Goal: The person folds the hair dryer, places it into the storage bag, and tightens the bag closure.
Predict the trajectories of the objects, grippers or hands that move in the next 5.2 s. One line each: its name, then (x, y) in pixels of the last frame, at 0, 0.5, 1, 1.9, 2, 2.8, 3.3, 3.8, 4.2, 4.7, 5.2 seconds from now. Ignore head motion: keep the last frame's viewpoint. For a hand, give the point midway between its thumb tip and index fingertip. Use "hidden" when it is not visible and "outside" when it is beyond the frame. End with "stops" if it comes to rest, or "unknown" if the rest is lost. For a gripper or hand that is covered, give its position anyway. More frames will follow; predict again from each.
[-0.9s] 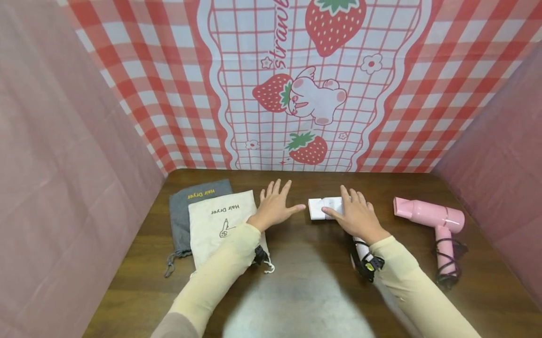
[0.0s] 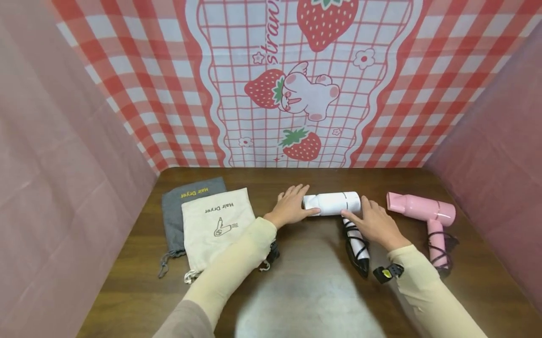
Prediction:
white folding hair dryer: (342, 206) (342, 206) (342, 206) (344, 205) (344, 205) (335, 199) (326, 195) (314, 194) (306, 195) (294, 200) (291, 205)
left hand: (319, 197) (326, 200) (327, 204) (327, 203) (327, 203) (318, 199) (310, 196) (300, 198) (291, 201) (282, 207) (280, 204)
right hand: (357, 203) (359, 215) (360, 230) (354, 236) (354, 236) (349, 229) (343, 223) (335, 220) (330, 220) (322, 224) (321, 226)

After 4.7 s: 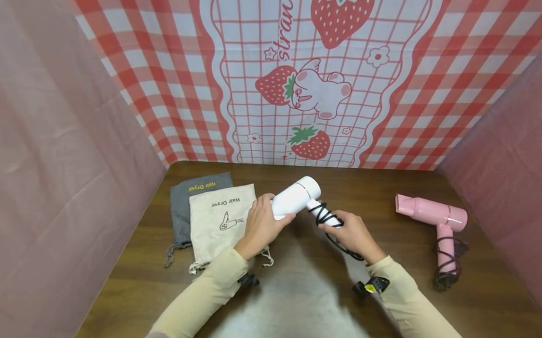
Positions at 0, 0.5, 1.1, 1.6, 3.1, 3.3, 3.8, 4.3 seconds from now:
white folding hair dryer: (302, 198) (299, 202) (292, 208) (288, 214) (288, 212) (291, 212) stops
left hand: (289, 205) (287, 202) (295, 192) (297, 197) (292, 187) (291, 185) (292, 187) (289, 189)
right hand: (328, 224) (327, 226) (322, 229) (320, 231) (320, 221) stops

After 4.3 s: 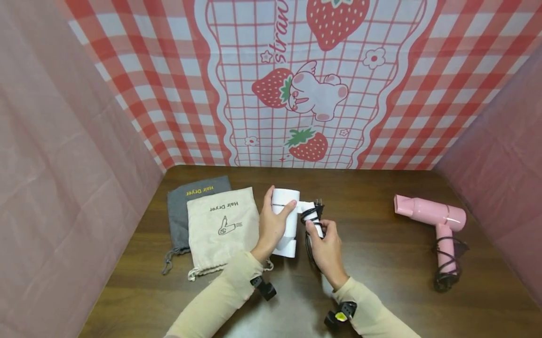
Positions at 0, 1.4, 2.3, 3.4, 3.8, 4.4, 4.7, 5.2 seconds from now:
white folding hair dryer: (292, 218) (295, 223) (301, 228) (304, 231) stops
left hand: (288, 192) (282, 198) (287, 206) (271, 223) (261, 235) (252, 257) (250, 256) (254, 248)
right hand: (319, 221) (318, 222) (322, 223) (325, 226) (327, 226) stops

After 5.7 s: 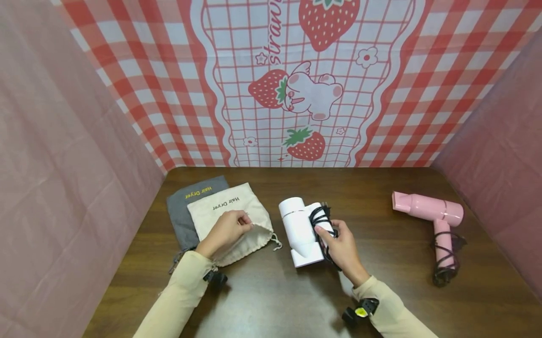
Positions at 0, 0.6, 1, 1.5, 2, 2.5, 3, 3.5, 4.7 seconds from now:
white folding hair dryer: (305, 231) (299, 233) (292, 239) (289, 246) (287, 247) (286, 245) (287, 244) (288, 244) (289, 235)
cream drawstring storage bag: (231, 223) (236, 216) (240, 212) (248, 214) (256, 212) (261, 213) (263, 210) (264, 214) (264, 210)
left hand: (257, 226) (260, 201) (270, 196) (284, 200) (294, 204) (290, 218) (287, 227) (288, 227) (288, 219)
right hand: (326, 225) (320, 226) (313, 229) (305, 236) (299, 235) (301, 233) (304, 231) (306, 234) (304, 236)

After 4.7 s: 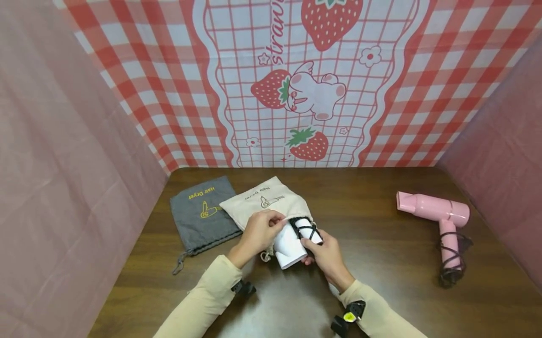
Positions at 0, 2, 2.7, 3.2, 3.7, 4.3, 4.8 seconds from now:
white folding hair dryer: (292, 236) hidden (282, 246) stops
cream drawstring storage bag: (267, 210) (275, 222) stops
left hand: (291, 220) (296, 230) (294, 232) (291, 234) (292, 237) (278, 236) (264, 237)
right hand: (308, 237) (287, 229) (301, 243) (300, 235) (303, 231) (311, 227) (318, 227)

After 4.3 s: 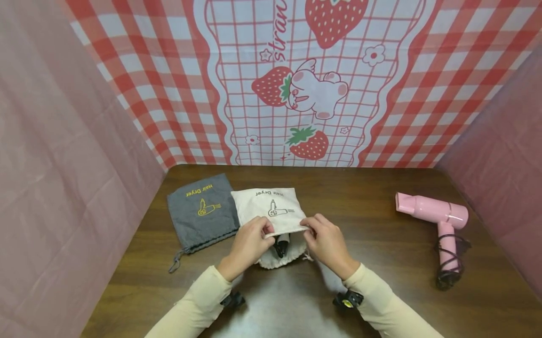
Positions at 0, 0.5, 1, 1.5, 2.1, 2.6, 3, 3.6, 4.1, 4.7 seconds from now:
cream drawstring storage bag: (273, 221) (271, 219) (273, 219) (273, 219) (273, 220) (274, 222) (274, 225) (274, 209) stops
left hand: (277, 236) (263, 236) (256, 243) (258, 242) (258, 245) (252, 251) (243, 255) (230, 225) (227, 212) (227, 208)
right hand: (311, 227) (318, 227) (319, 225) (315, 225) (314, 235) (324, 257) (327, 262) (352, 223) (351, 212) (349, 210)

